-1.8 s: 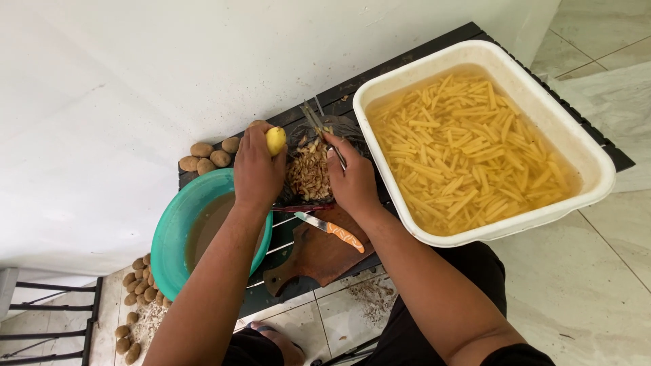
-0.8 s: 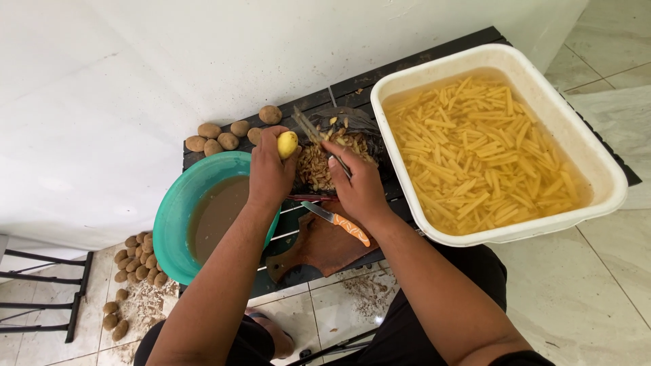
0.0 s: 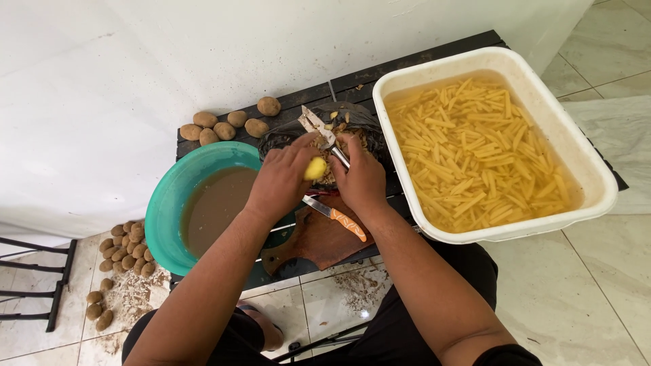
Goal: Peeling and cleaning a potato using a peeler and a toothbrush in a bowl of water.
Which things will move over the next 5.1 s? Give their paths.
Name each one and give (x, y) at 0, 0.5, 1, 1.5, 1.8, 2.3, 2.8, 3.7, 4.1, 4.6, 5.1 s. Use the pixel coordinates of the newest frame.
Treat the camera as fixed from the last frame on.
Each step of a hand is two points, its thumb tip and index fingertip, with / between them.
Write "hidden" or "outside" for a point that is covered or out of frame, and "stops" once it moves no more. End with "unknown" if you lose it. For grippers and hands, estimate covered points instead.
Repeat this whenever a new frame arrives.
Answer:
peeled yellow potato: (315, 169) (312, 160) (250, 159) (215, 214) (225, 220) (237, 225) (202, 201) (211, 201) (206, 198) (199, 195) (196, 194)
metal vegetable peeler: (328, 138) (332, 140) (319, 154) (312, 156) stops
red toothbrush: (319, 191) (319, 191) (319, 191) (273, 192) (280, 188) (228, 201) (210, 216) (180, 194) (189, 197) (169, 201) (166, 197)
left hand: (312, 173)/(316, 156) (303, 163)/(306, 149) (269, 170)/(252, 150) (222, 224)/(212, 206) (225, 226)/(226, 210) (237, 235)/(235, 219) (198, 204)/(196, 187) (192, 197)/(217, 187) (189, 196)/(211, 183) (178, 191)/(204, 177) (171, 189)/(215, 199)
right hand: (334, 153)/(340, 135) (339, 156)/(342, 139) (326, 160)/(328, 150) (306, 193)/(304, 190) (311, 201)/(308, 188) (264, 200)/(268, 196) (250, 208)/(249, 203) (238, 209)/(216, 197) (243, 212)/(229, 198) (232, 207)/(213, 197) (227, 200)/(209, 191)

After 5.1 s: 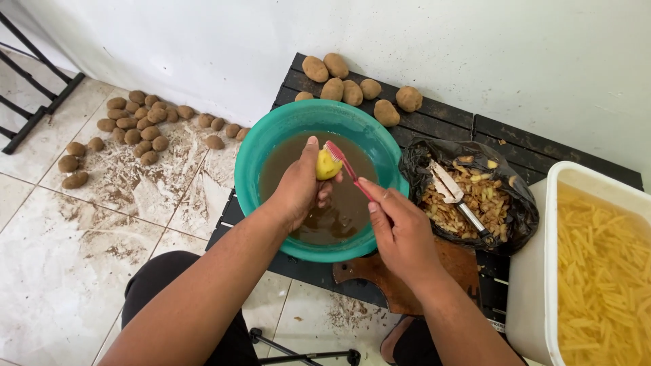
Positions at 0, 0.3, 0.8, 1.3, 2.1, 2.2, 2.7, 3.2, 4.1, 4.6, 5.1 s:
peeled yellow potato: (328, 163) (328, 168) (321, 169) (333, 169) (336, 174) (338, 176) (330, 173) (317, 169) (310, 173) (314, 174) (315, 177)
red toothbrush: (353, 176) (358, 182) (351, 188) (367, 180) (364, 183) (360, 190) (361, 192) (342, 204) (351, 193) (342, 200) (343, 198)
left hand: (308, 141)/(341, 179) (316, 153)/(339, 160) (311, 149)/(338, 160) (328, 140)/(347, 159) (326, 165)/(344, 156) (327, 166)/(343, 154) (318, 163)/(336, 153) (303, 152)/(326, 155) (293, 145)/(326, 159) (307, 164)/(322, 165) (303, 169)/(328, 153)
right hand: (373, 201)/(358, 177) (380, 209)/(365, 184) (374, 215)/(358, 188) (385, 210)/(373, 184) (383, 212)/(370, 187) (378, 219)/(366, 193) (383, 221)/(369, 196) (367, 231)/(351, 205) (373, 221)/(358, 196) (364, 227)/(350, 202) (365, 226)/(350, 199)

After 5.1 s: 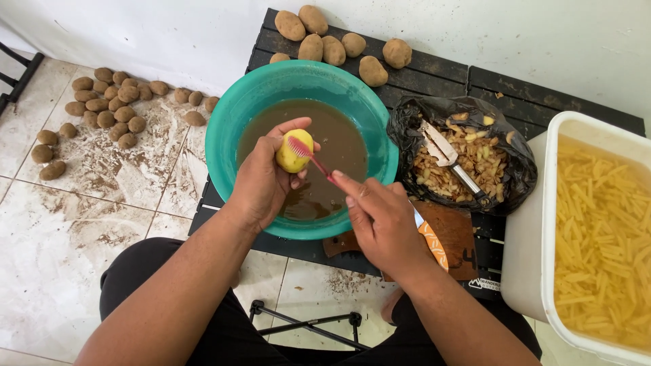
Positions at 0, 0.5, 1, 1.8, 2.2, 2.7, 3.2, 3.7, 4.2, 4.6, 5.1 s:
red toothbrush: (325, 172) (335, 169) (338, 167) (330, 173) (328, 174) (335, 170) (335, 167) (328, 175) (337, 168) (333, 172) (332, 170)
left hand: (280, 142)/(307, 122) (281, 143)/(304, 118) (280, 143)/(301, 117) (302, 143)/(307, 121) (278, 139)/(302, 120) (285, 142)/(313, 125) (277, 134)/(310, 135) (283, 138)/(309, 130) (286, 136)/(309, 131) (288, 140)/(311, 134) (286, 145)/(312, 133)

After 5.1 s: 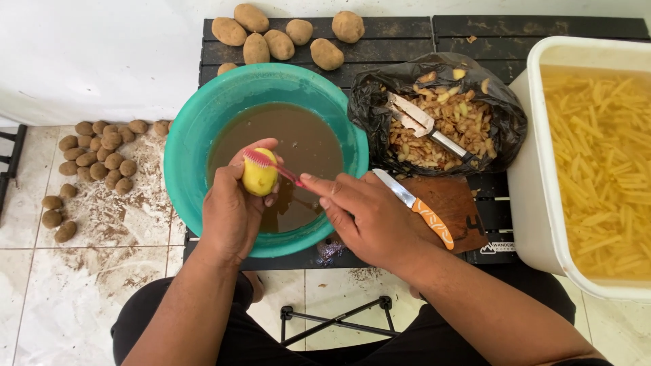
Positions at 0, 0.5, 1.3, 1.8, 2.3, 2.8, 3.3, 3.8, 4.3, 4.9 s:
peeled yellow potato: (259, 172) (266, 172) (281, 165) (238, 153) (257, 166) (272, 177) (279, 180) (279, 175) (277, 169) (274, 171)
red toothbrush: (293, 177) (304, 176) (314, 181) (310, 184) (301, 161) (317, 175) (320, 173) (315, 183) (311, 185) (319, 174)
left hand: (243, 162)/(271, 140) (248, 166)/(273, 143) (294, 183)/(287, 142) (252, 175)/(231, 133) (275, 184)/(259, 145) (290, 202)/(273, 154) (296, 203)/(285, 160) (296, 197)/(277, 154) (291, 187)/(275, 153) (291, 187)/(276, 152)
right hand: (326, 198)/(299, 175) (335, 190)/(311, 173) (350, 194)/(324, 179) (333, 190)/(337, 209) (328, 177)/(312, 161) (343, 185)/(328, 172) (343, 190)/(331, 176) (339, 195)/(326, 184) (334, 200)/(321, 187) (341, 193)/(327, 176)

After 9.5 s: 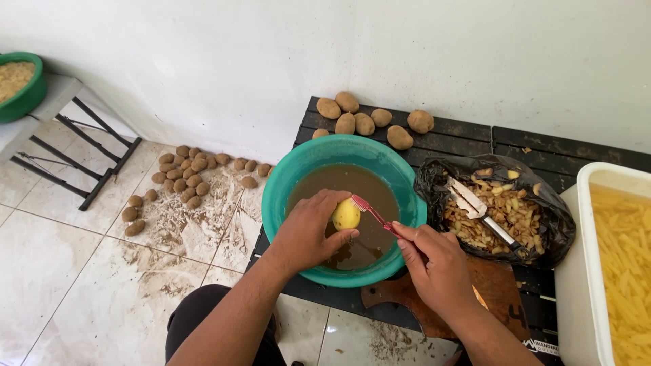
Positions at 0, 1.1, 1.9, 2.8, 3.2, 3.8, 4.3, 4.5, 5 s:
peeled yellow potato: (346, 215) (344, 213) (335, 203) (348, 223) stops
red toothbrush: (384, 223) (378, 230) (380, 241) (380, 229) (378, 232) (381, 229) (373, 238) (383, 230) (383, 230)
left hand: (358, 232)/(353, 198) (354, 229)/(347, 193) (348, 217)/(336, 182) (356, 241)/(353, 204) (355, 243)/(353, 205) stops
right hand: (401, 243)/(394, 223) (396, 249)/(386, 230) (394, 245)/(387, 249) (394, 245)/(386, 229) (393, 246)/(385, 233) (397, 243)/(388, 231) (389, 250)/(381, 238) (398, 245)/(389, 232) (397, 244)/(389, 232)

